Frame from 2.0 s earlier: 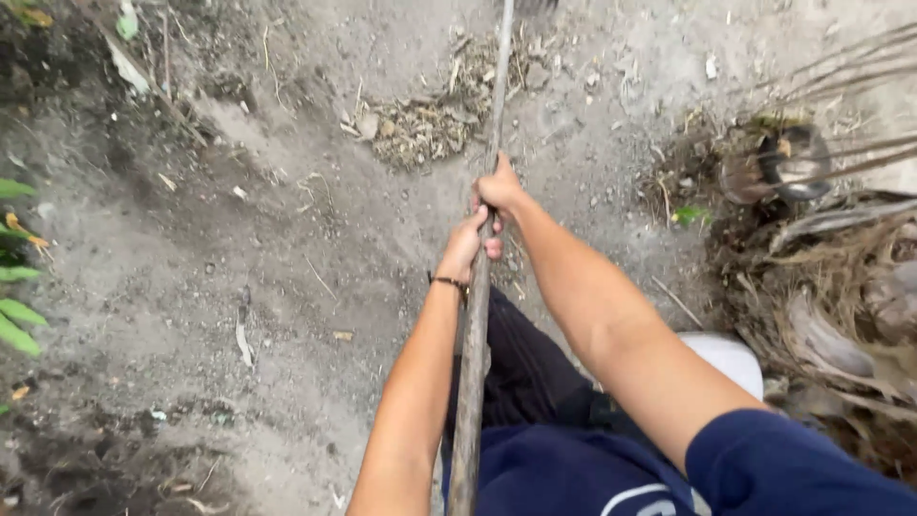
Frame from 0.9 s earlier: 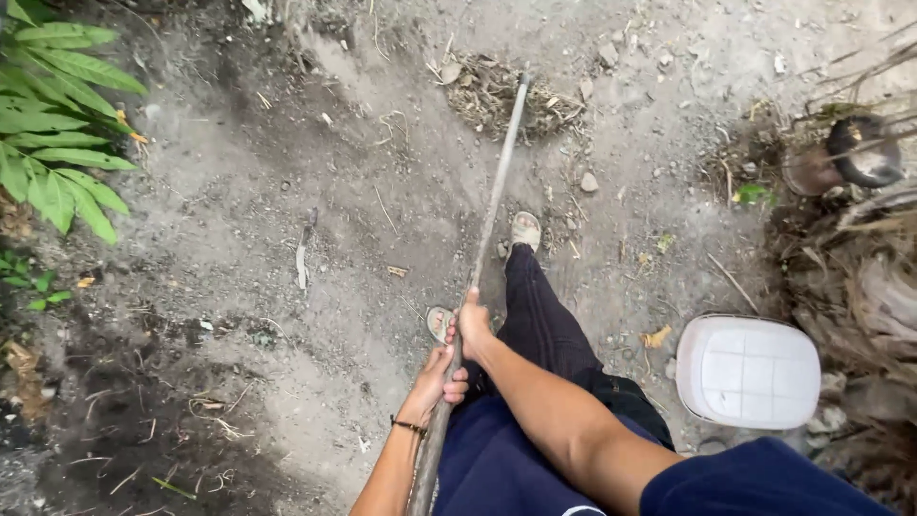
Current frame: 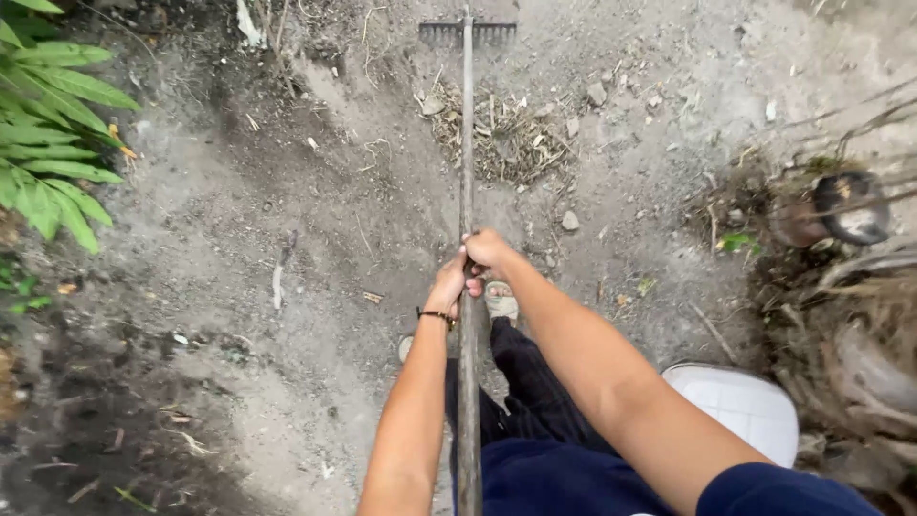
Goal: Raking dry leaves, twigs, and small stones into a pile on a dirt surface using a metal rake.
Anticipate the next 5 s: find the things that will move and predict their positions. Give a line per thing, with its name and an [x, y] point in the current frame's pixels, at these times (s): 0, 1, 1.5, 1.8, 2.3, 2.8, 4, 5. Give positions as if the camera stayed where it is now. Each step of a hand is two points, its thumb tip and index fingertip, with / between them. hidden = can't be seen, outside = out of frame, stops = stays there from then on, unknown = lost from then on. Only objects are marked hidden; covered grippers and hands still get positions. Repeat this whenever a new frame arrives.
long-handled metal rake: [467, 222] [455, 360] [428, 465] [465, 393] [498, 307] [478, 344] [404, 495] [457, 463]
pile of dry leaves, twigs and small stones: [499, 136] [465, 213] [440, 314] [475, 216] [475, 216] [475, 216] [475, 216] [463, 350]
left hand: [465, 249]/[474, 260] [446, 449]/[449, 426] outside [443, 499]/[442, 467] [486, 350]/[493, 348] [458, 418]/[463, 409] outside outside
right hand: [462, 230]/[466, 239] [449, 377]/[462, 359] [432, 489]/outside [457, 411]/[447, 427] [484, 331]/[493, 328] [457, 368]/[481, 357] outside [445, 485]/[468, 460]

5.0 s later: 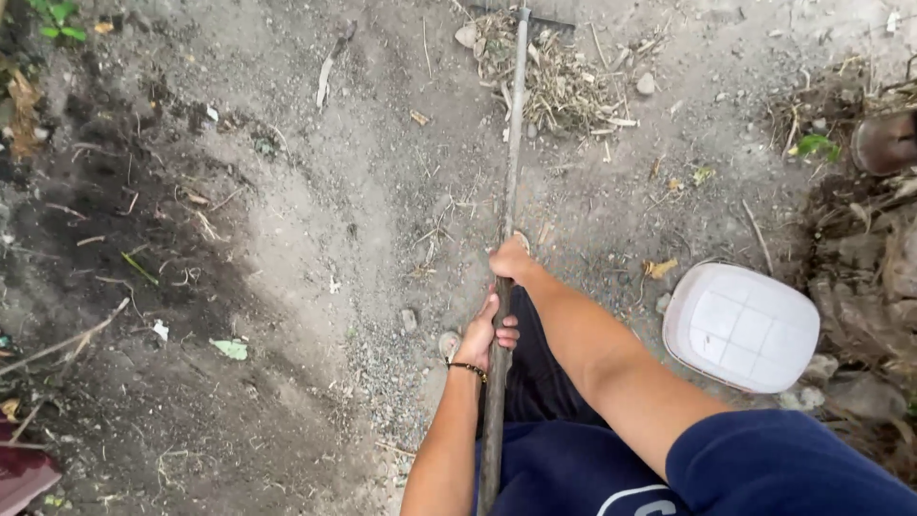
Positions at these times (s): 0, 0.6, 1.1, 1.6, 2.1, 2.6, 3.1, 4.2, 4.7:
long-handled metal rake: [509, 222] [471, 360] [428, 295] [430, 144] [437, 194] [426, 345] [424, 416] [522, 274] [466, 407]
pile of dry leaves, twigs and small stones: [556, 83] [515, 186] [533, 133] [533, 133] [533, 133] [520, 159] [515, 189] [519, 176] [490, 254]
left hand: [496, 295]/[495, 284] [451, 451]/[457, 433] [421, 415]/[424, 386] [429, 194]/[430, 186] [433, 261]/[427, 254] [417, 426]/[424, 409] outside/[413, 497] [495, 336]/[501, 329] [439, 471]/[447, 454]
right hand: [486, 251]/[511, 243] [455, 394]/[464, 397] [420, 353]/[435, 343] [410, 166]/[414, 172] [421, 216]/[430, 229] [407, 374]/[421, 375] [415, 457]/[415, 468] [504, 284]/[514, 281] [438, 424]/[455, 412]

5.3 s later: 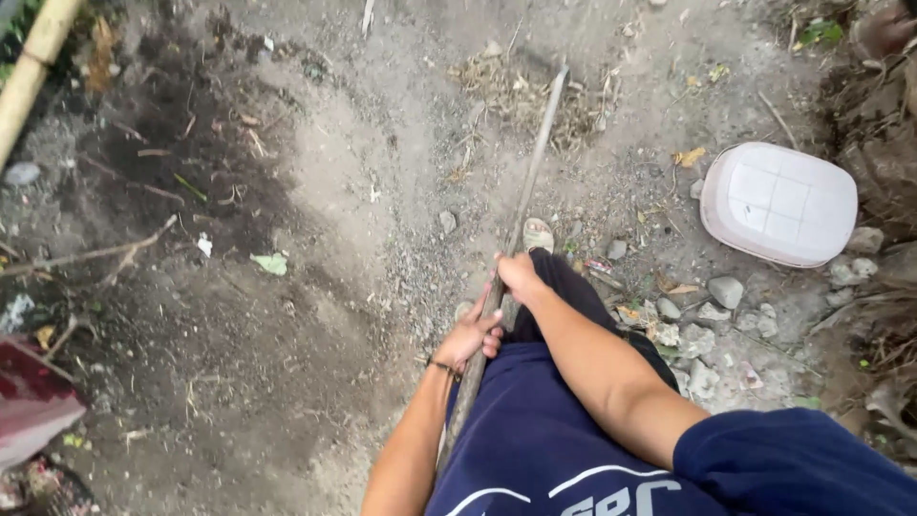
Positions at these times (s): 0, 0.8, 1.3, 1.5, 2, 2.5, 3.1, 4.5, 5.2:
long-handled metal rake: [513, 244] [534, 156] [556, 173] [560, 211] [548, 330] [538, 315] [514, 217] [523, 417] [597, 235]
pile of dry leaves, twigs and small stones: [533, 100] [570, 48] [566, 60] [573, 85] [569, 178] [543, 144] [543, 144] [547, 225] [573, 163]
left hand: [501, 312]/[489, 288] [532, 182]/[548, 192] [569, 227]/[574, 227] [572, 274]/[575, 271] [555, 402]/[554, 392] [553, 411]/[543, 400] [513, 239]/[533, 251] [530, 508]/[548, 498] [581, 277]/[593, 290]
right hand: [483, 254]/[500, 262] [530, 170]/[537, 168] [551, 196]/[557, 177] [549, 242]/[562, 212] [534, 369]/[546, 331] [529, 362]/[546, 348] [523, 220]/[529, 207] [517, 448]/[532, 402] [577, 268]/[592, 241]

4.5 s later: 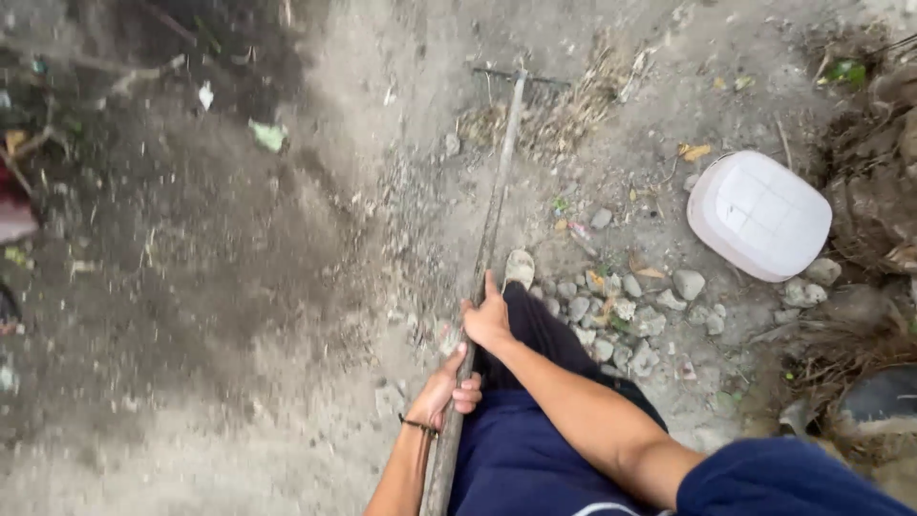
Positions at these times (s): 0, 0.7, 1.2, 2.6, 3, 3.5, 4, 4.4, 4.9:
long-handled metal rake: [481, 272] [594, 143] [527, 218] [515, 305] [488, 309] [357, 367] [320, 409] [385, 335] [446, 327]
pile of dry leaves, twigs and small stones: [552, 115] [592, 65] [555, 90] [515, 180] [515, 180] [430, 209] [365, 267] [392, 246] [434, 241]
left hand: [466, 343]/[483, 348] [568, 179]/[576, 193] [494, 278]/[499, 298] [489, 340]/[494, 353] [457, 347]/[460, 355] [307, 422]/[316, 429] [268, 501]/[269, 505] [361, 387]/[375, 390] [436, 377]/[449, 385]
right hand: [467, 301]/[492, 271] [568, 164]/[587, 150] [502, 243]/[510, 244] [498, 309]/[518, 307] [465, 318]/[483, 315] [329, 384]/[357, 379] [283, 449]/[306, 442] [352, 361]/[381, 345] [428, 351]/[451, 323]

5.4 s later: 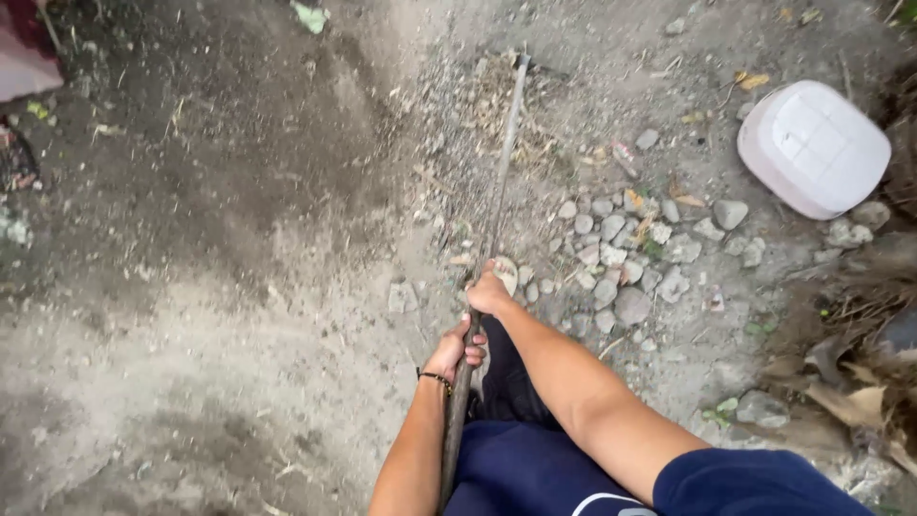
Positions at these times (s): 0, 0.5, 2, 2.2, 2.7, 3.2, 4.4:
long-handled metal rake: [486, 255] [430, 390] [456, 348] [398, 388] [332, 477] [366, 406] [425, 432]
pile of dry leaves, twigs and small stones: [494, 115] [451, 256] [467, 221] [431, 250] [359, 337] [380, 324] [418, 348]
left hand: [469, 314]/[475, 327] [411, 466]/[418, 476] [417, 411]/[427, 414] [354, 459]/[367, 457] outside [332, 493]/[347, 473] [418, 488]/[427, 496]
right hand: [466, 283]/[490, 263] [400, 451]/[425, 416] [419, 386]/[449, 361] [355, 431]/[400, 399] outside [330, 461]/[353, 438] [408, 462]/[436, 430]

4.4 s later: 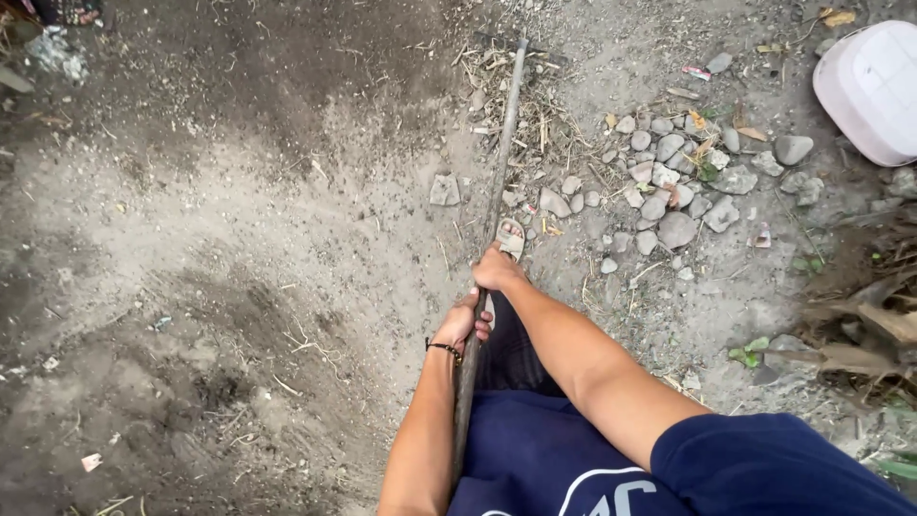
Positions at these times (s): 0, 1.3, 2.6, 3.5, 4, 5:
long-handled metal rake: [490, 236] [496, 278] [303, 359] [380, 295] [411, 338] [402, 502]
pile of dry leaves, twigs and small stones: [516, 107] [486, 148] [387, 191] [443, 212] [443, 212] [411, 302]
left hand: [476, 290]/[483, 300] [482, 308]/[487, 304] [260, 423]/[281, 416] [369, 335]/[378, 343] [402, 392]/[414, 402] outside
right hand: [470, 261]/[498, 245] [471, 284]/[481, 290] [269, 388]/[312, 362] [353, 315]/[381, 288] [386, 380]/[416, 343] outside

